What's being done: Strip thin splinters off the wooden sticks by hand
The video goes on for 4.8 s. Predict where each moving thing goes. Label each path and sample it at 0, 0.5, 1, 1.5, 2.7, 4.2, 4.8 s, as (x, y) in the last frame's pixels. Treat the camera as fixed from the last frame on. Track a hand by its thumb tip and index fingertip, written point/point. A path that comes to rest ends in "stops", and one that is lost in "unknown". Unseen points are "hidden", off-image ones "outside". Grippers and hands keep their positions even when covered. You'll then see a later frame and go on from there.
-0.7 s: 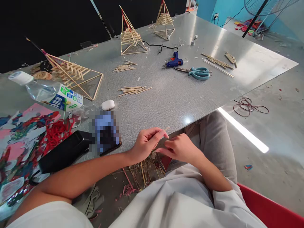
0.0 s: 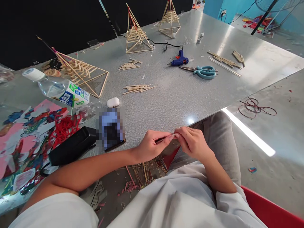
left hand: (175, 137)/(172, 145) (175, 136)/(175, 143) (171, 133)/(175, 139) (172, 135)/(177, 134) (169, 131)/(172, 142) (171, 139)/(170, 150) (175, 142)/(168, 154)
right hand: (178, 134)/(174, 136) (181, 132)/(174, 134) (177, 134)/(178, 136) (176, 132)/(173, 133) (199, 121)/(193, 129) (183, 133)/(173, 133) (184, 133)/(177, 138)

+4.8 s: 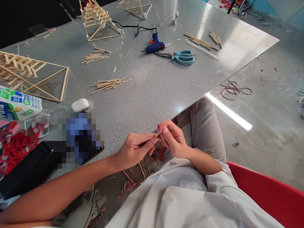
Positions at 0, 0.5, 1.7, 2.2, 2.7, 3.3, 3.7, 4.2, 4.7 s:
thin wooden stick: (156, 135) (156, 129) (157, 130) (158, 130) (154, 129) (154, 130) (156, 130) stops
left hand: (157, 139)/(153, 153) (153, 135)/(160, 137) (154, 137)/(161, 135) (155, 138)/(161, 135) (151, 133)/(158, 135) (154, 135)/(160, 133) (154, 135)/(160, 133) (154, 133)/(159, 131) (154, 133)/(160, 130)
right hand: (163, 129)/(159, 134) (168, 123)/(161, 118) (168, 124)/(163, 124) (169, 124)/(164, 123) (173, 124)/(172, 128) (164, 125)/(159, 124) (168, 120)/(161, 121) stops

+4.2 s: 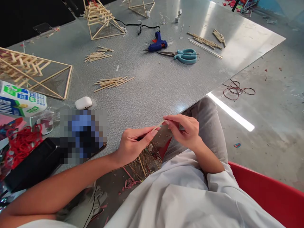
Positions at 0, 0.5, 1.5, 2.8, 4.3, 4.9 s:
thin wooden stick: (157, 127) (158, 127) (160, 128) (164, 124) (153, 145) (152, 147)
left hand: (156, 131)/(161, 129) (156, 131)/(162, 129) (157, 134)/(162, 131) (147, 132)/(156, 139) (157, 137)/(156, 149) (157, 138)/(163, 147)
right hand: (167, 121)/(163, 120) (168, 120)/(162, 121) (166, 126)/(168, 128) (179, 117)/(171, 118) (158, 133)/(155, 132) (159, 130)/(157, 133)

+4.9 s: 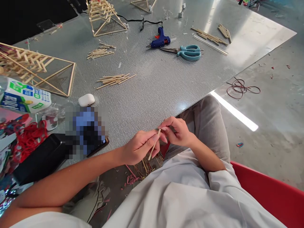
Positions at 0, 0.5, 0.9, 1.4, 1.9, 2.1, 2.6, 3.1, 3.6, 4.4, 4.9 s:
thin wooden stick: (154, 144) (153, 143) (156, 136) (155, 134) (163, 126) (161, 129) (160, 129) (159, 129) (164, 127) (127, 74) (129, 74)
left hand: (159, 136)/(164, 145) (159, 135)/(164, 143) (159, 136)/(159, 148) (158, 136)/(150, 152) (156, 133)/(152, 148) (157, 135)/(152, 148) (154, 136)/(151, 147) (152, 138)/(152, 147) (155, 134)/(151, 152) (160, 141)/(157, 155) (111, 57)/(107, 53)
right hand: (161, 128)/(159, 131) (163, 128)/(160, 129) (162, 129)/(162, 131) (158, 139)/(156, 135) (173, 120)/(173, 120) (167, 127)/(167, 124) (170, 120)/(168, 122) (170, 119)/(168, 121) (180, 111)/(176, 115) (138, 65)/(135, 63) (142, 60)/(138, 62)

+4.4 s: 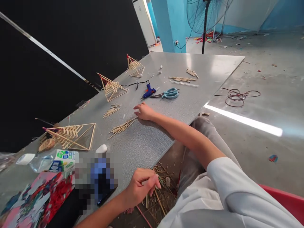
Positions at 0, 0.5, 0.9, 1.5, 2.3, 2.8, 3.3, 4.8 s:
thin wooden stick: hidden hidden hidden hidden (164, 151) (163, 149) (162, 144) (166, 146)
left hand: (155, 177)/(158, 193) (118, 114)/(115, 112) unknown
right hand: (136, 113)/(134, 112) (138, 110)/(136, 111) (136, 110)/(135, 112) (134, 105)/(133, 108) (162, 153)/(162, 153) (164, 151)/(158, 151) (161, 145)/(162, 148) (173, 142)/(170, 140)

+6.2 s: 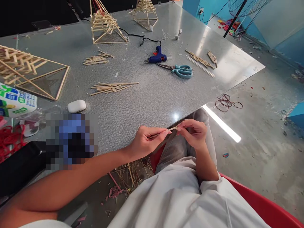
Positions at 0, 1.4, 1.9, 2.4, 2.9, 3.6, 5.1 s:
thin wooden stick: (170, 130) (166, 127) (163, 124) (161, 125) (160, 123) (166, 130) (166, 132)
left hand: (168, 133)/(172, 138) (165, 130)/(168, 136) (162, 127)/(163, 134) (160, 126)/(163, 133) (160, 126)/(160, 132) (166, 130)/(161, 141) (165, 133)/(164, 138)
right hand: (176, 128)/(177, 128) (169, 125)/(170, 126) (171, 140)/(184, 147) unknown

